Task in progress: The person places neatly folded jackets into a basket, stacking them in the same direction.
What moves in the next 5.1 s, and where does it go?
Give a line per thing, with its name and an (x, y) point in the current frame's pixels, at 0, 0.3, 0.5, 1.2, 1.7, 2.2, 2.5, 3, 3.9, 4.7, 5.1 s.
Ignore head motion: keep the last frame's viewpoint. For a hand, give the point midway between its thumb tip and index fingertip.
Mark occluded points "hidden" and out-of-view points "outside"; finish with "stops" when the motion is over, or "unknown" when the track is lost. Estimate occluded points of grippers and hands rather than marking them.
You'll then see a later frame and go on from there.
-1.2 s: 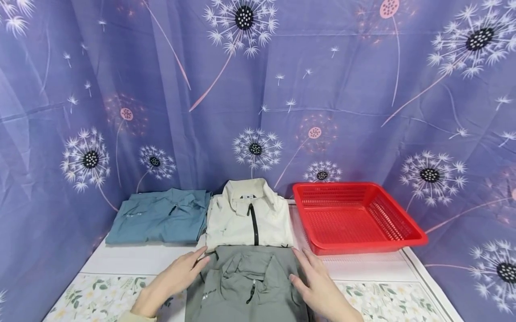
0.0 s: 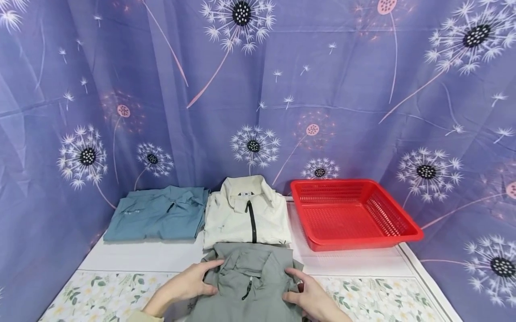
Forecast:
gray folded jacket: (248, 290) (247, 290) (248, 291) (250, 290) (254, 287) (263, 269) (279, 248) (309, 222) (348, 194) (346, 214) (341, 218)
left hand: (226, 276) (225, 277) (225, 277) (225, 277) (229, 275) (235, 254) (247, 235) (277, 211) (322, 186) (328, 208) (326, 217)

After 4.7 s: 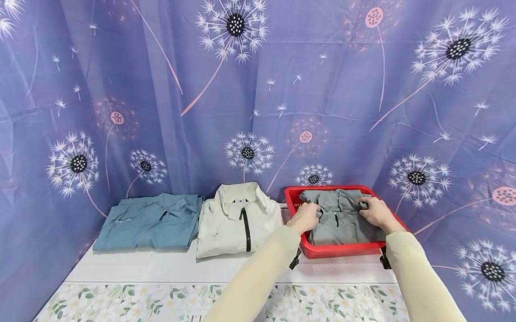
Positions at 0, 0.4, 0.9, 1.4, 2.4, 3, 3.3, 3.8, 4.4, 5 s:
left hand: (322, 214) (320, 223) (324, 218) (322, 206) (254, 204) (221, 219) (219, 221) (216, 221) stops
right hand: (362, 206) (358, 213) (356, 215) (352, 194) (286, 187) (273, 214) (276, 217) (275, 220) (276, 221) (274, 216)

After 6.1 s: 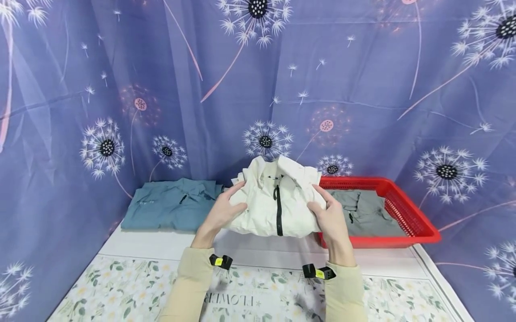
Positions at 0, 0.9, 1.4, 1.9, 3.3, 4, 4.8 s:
cream folded jacket with black zipper: (275, 199) (327, 193) (356, 191) (367, 194) (358, 210) stops
left hand: (249, 193) (298, 186) (327, 186) (343, 191) (339, 216) (341, 212) (330, 202)
right hand: (313, 193) (364, 184) (393, 182) (406, 186) (395, 215) (390, 211) (365, 184)

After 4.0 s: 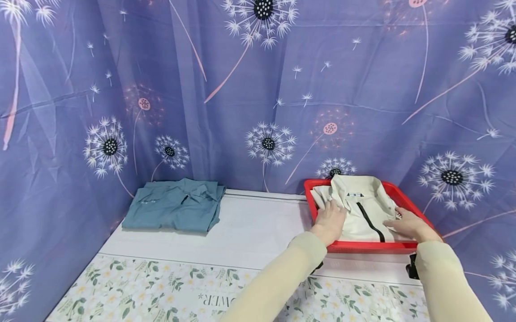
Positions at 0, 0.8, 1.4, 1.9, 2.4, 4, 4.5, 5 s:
left hand: (343, 216) (333, 206) (277, 203) (232, 205) (188, 204) (150, 208) stops
right hand: (393, 216) (369, 188) (323, 186) (276, 191) (243, 200) (213, 208) (212, 208) (216, 207)

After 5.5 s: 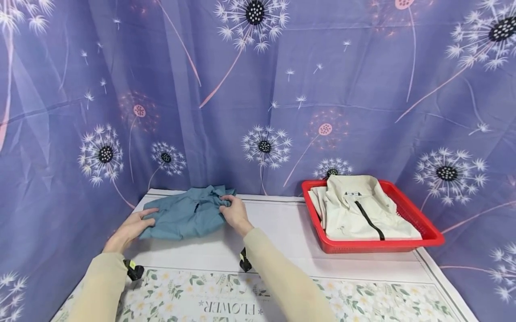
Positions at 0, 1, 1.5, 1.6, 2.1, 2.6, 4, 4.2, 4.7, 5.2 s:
blue folded jacket: (188, 214) (220, 194) (261, 182) (273, 180) (320, 180) (352, 191) (364, 210) stops
left hand: (158, 215) (187, 190) (227, 176) (237, 174) (283, 174) (315, 186) (338, 227) stops
right hand: (223, 203) (260, 182) (306, 174) (317, 173) (367, 174) (398, 186) (401, 219) (399, 221) (397, 221) unknown

